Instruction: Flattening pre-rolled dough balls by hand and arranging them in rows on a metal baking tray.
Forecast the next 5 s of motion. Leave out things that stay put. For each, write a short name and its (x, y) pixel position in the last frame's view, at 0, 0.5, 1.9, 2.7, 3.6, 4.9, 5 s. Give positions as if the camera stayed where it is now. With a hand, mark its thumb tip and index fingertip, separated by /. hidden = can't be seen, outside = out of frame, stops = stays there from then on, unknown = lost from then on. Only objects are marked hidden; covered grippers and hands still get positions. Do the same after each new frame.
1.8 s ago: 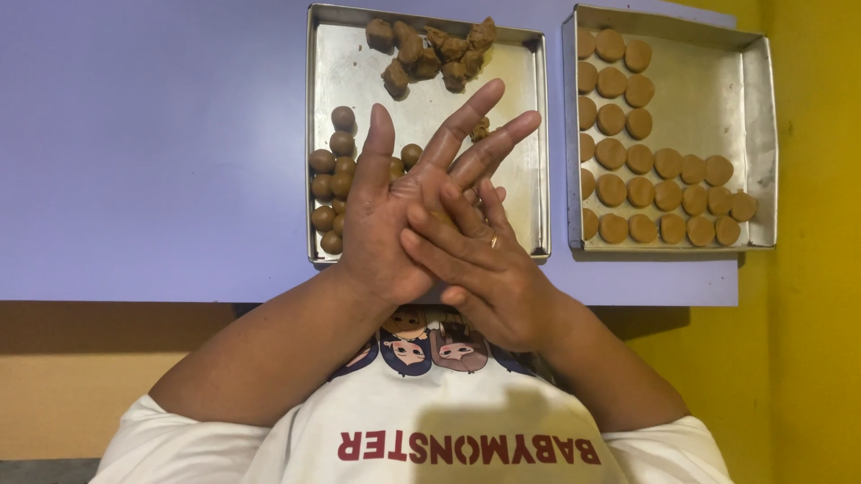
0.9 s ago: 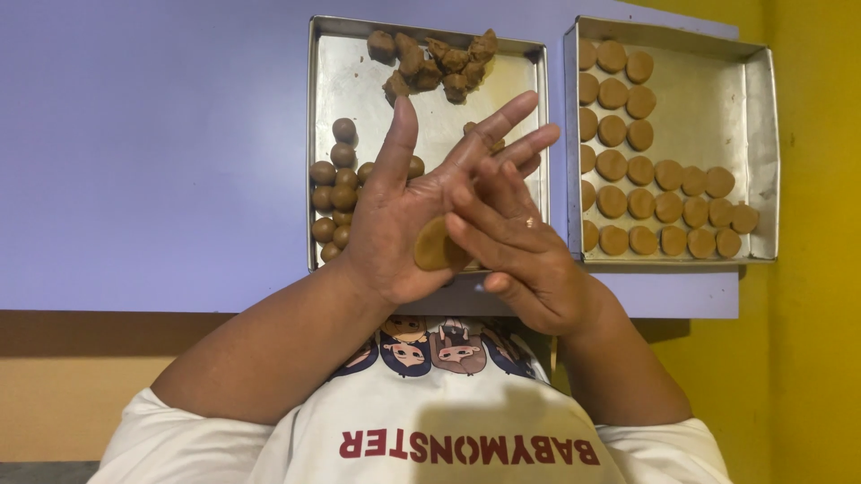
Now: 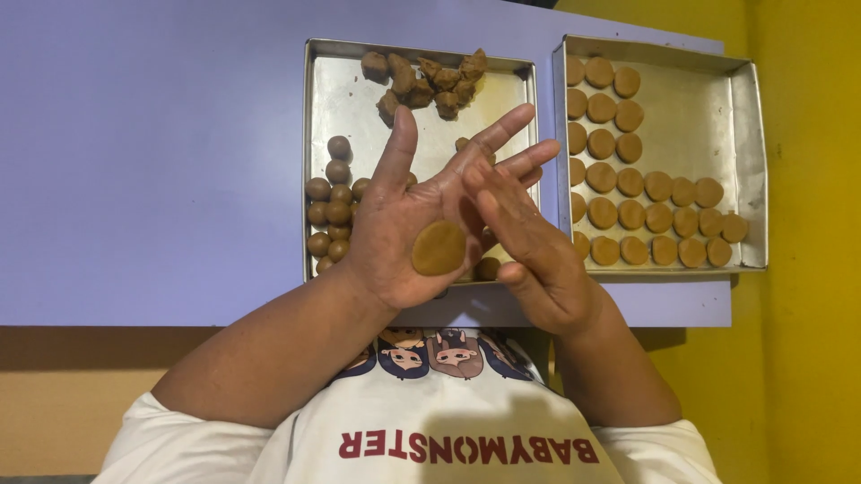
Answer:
brown dough piece: (439, 249) (459, 272) hidden (732, 197) stops
brown dough piece: (487, 269) (487, 269) (487, 269) (493, 249) (442, 248) (408, 225) (412, 228)
left hand: (397, 113)/(522, 113) (411, 127)/(529, 115) (319, 95)/(413, 63) (165, 63)/(274, 12) (449, 156)/(505, 139) (420, 143)/(457, 115) (429, 146)/(465, 117)
right hand: (505, 270)/(484, 199) (458, 277)/(452, 268) (763, 162)/(755, 160) (499, 253)/(490, 231) (463, 252)/(454, 233) (435, 240)/(432, 215) (434, 234)/(432, 217)

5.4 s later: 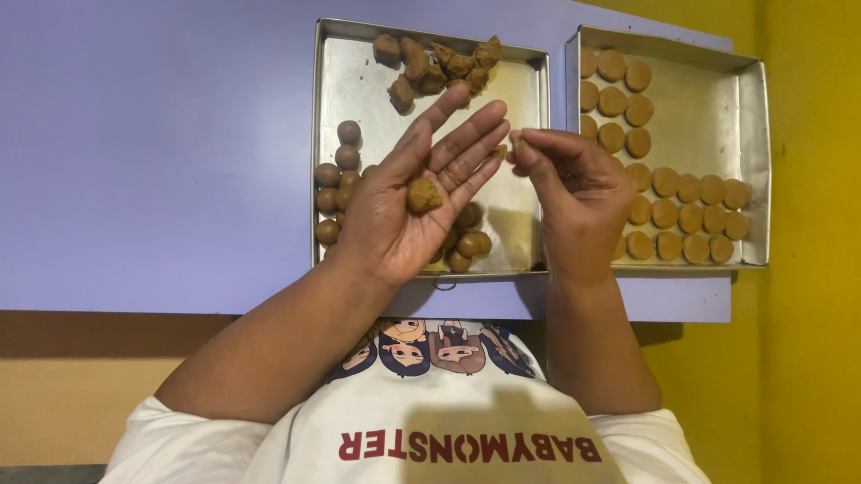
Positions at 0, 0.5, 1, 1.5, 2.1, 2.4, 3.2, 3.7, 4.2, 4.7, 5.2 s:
brown dough piece: (424, 195) (435, 203) hidden hidden hidden hidden hidden hidden hidden (496, 214) (471, 214)
left hand: (428, 127)/(464, 93) (412, 117)/(473, 93) (369, 131)/(502, 72) (418, 305)/(442, 145) (392, 108)/(523, 80) (502, 217)/(534, 133) (414, 261)/(402, 142) (395, 107)/(522, 74) (398, 100)/(504, 50) (406, 102)/(506, 85) (385, 88)/(495, 54)
right hand: (522, 150)/(527, 135) (529, 173)/(541, 102) (402, 387)/(338, 275) (406, 360)/(355, 227) (442, 256)/(441, 117) (457, 273)/(433, 130) (421, 307)/(389, 178) (454, 230)/(460, 89) (428, 297)/(397, 171) (548, 258)/(499, 101) (445, 281)/(426, 198)

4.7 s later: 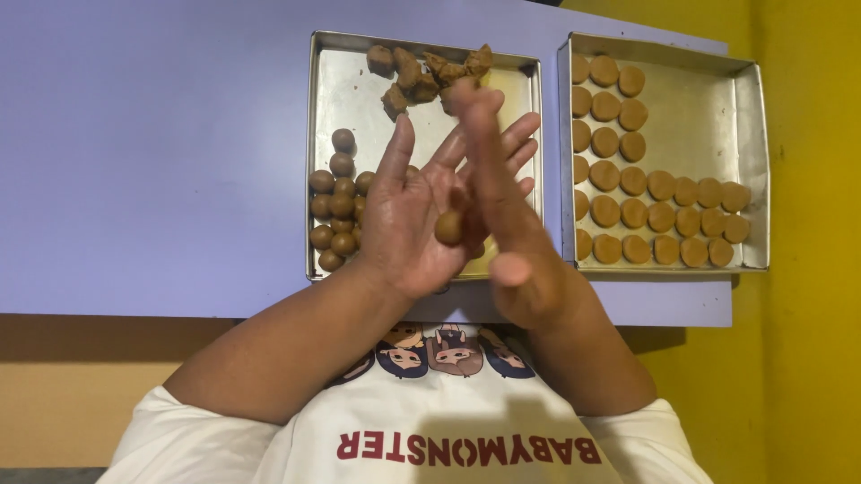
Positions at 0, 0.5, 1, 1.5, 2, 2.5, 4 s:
brown dough piece: (449, 227) (435, 226) (421, 225) (423, 227) (423, 225) (423, 226) (656, 153)
left hand: (396, 115)/(494, 97) (372, 102)/(480, 67) (371, 99)/(492, 65) (371, 100)/(496, 68) (373, 104)/(486, 76) (366, 112)/(481, 78) (291, 87)/(375, 41)
right hand: (528, 267)/(479, 115) (436, 289)/(418, 208) (446, 283)/(432, 202) (451, 272)/(438, 198) (465, 273)/(429, 198) (469, 282)/(433, 217) (660, 147)/(670, 146)

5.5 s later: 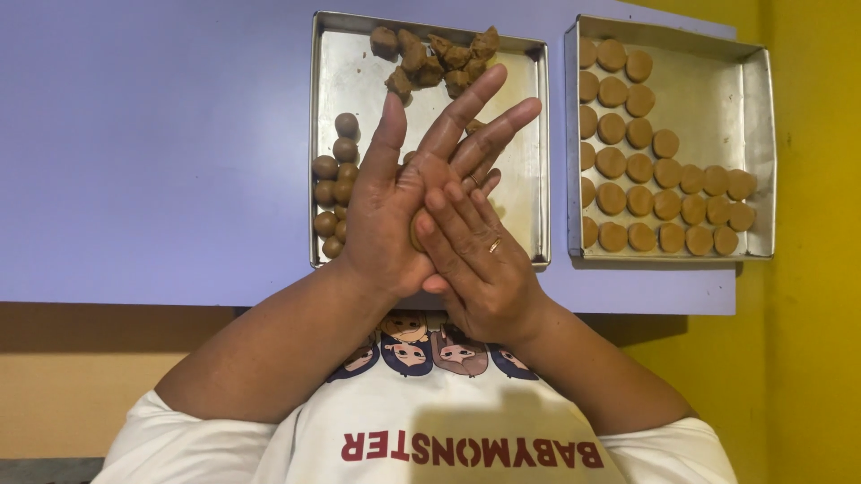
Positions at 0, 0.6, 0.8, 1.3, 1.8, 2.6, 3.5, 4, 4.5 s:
brown dough piece: (421, 230) (422, 234) (425, 227) (426, 233) (427, 235) (436, 233) (453, 259) (724, 118) (685, 149)
left hand: (388, 104)/(500, 74) (378, 105)/(501, 81) (385, 94)/(508, 76) (366, 97)/(502, 72) (374, 99)/(511, 76) (375, 109)/(494, 73) (401, 129)/(514, 88) (339, 112)/(441, 56) (332, 104)/(432, 50)
right hand: (431, 282)/(424, 223) (444, 276)/(425, 216) (439, 291)/(416, 233) (466, 281)/(438, 215) (465, 275)/(446, 211) (433, 275)/(461, 184) (459, 272)/(439, 262) (732, 110)/(744, 95) (697, 132)/(699, 119)

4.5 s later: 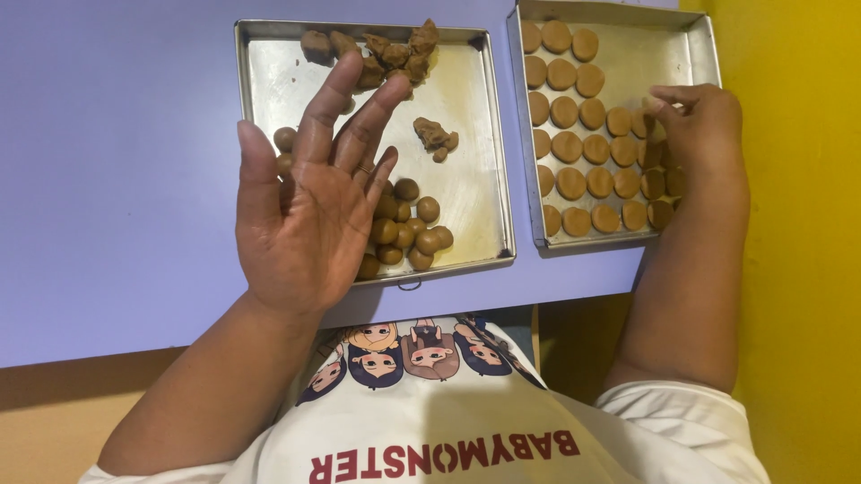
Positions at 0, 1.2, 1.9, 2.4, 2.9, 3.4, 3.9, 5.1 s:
brown dough piece: (642, 124) (614, 116) (626, 132) stops
brown dough piece: (428, 208) (428, 208) (422, 219) (339, 259) (352, 251) (320, 232) (307, 236) hidden
left hand: (245, 134)/(356, 59) (202, 131)/(317, 48) (180, 133)/(283, 56) (353, 141)/(410, 100) (378, 157)/(412, 113) (328, 135)/(357, 91) (289, 131)/(354, 92) (351, 199)/(427, 110)
right hand: (652, 105)/(653, 91) (630, 120)/(618, 107) (436, 217)/(435, 200) (402, 238)/(392, 221) (409, 223)/(409, 203) (494, 140)/(485, 116) (461, 168)/(438, 120) (349, 380)/(278, 255)

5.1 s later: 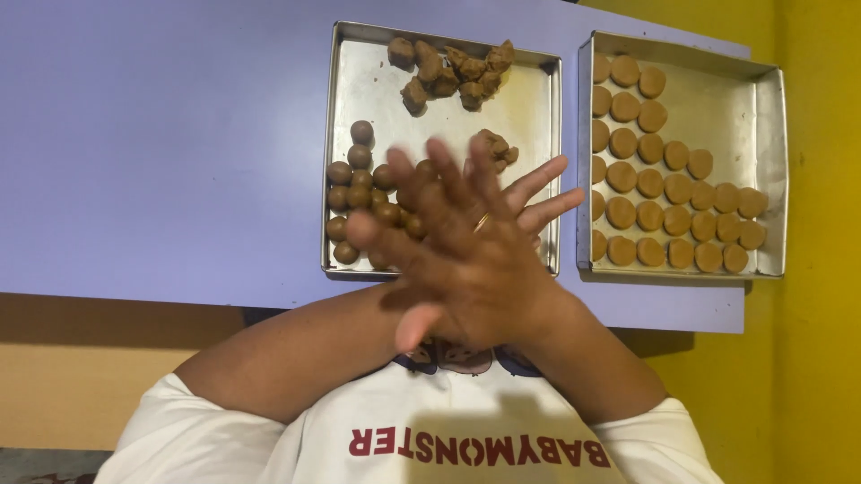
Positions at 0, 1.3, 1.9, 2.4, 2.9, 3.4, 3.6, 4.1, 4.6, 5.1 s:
left hand: (432, 187)/(508, 117) (374, 113)/(501, 64) (420, 127)/(523, 94) (437, 131)/(521, 103) (399, 103)/(499, 72) (395, 104)/(510, 76) (401, 106)/(513, 80) (391, 106)/(514, 85) stops
right hand: (399, 357)/(360, 228) (439, 267)/(445, 122) (424, 309)/(392, 171) (486, 265)/(442, 115) (449, 287)/(433, 200) (484, 289)/(459, 202) (455, 280)/(443, 206) (504, 270)/(448, 204) (502, 280)/(452, 216) (471, 280)/(445, 209)

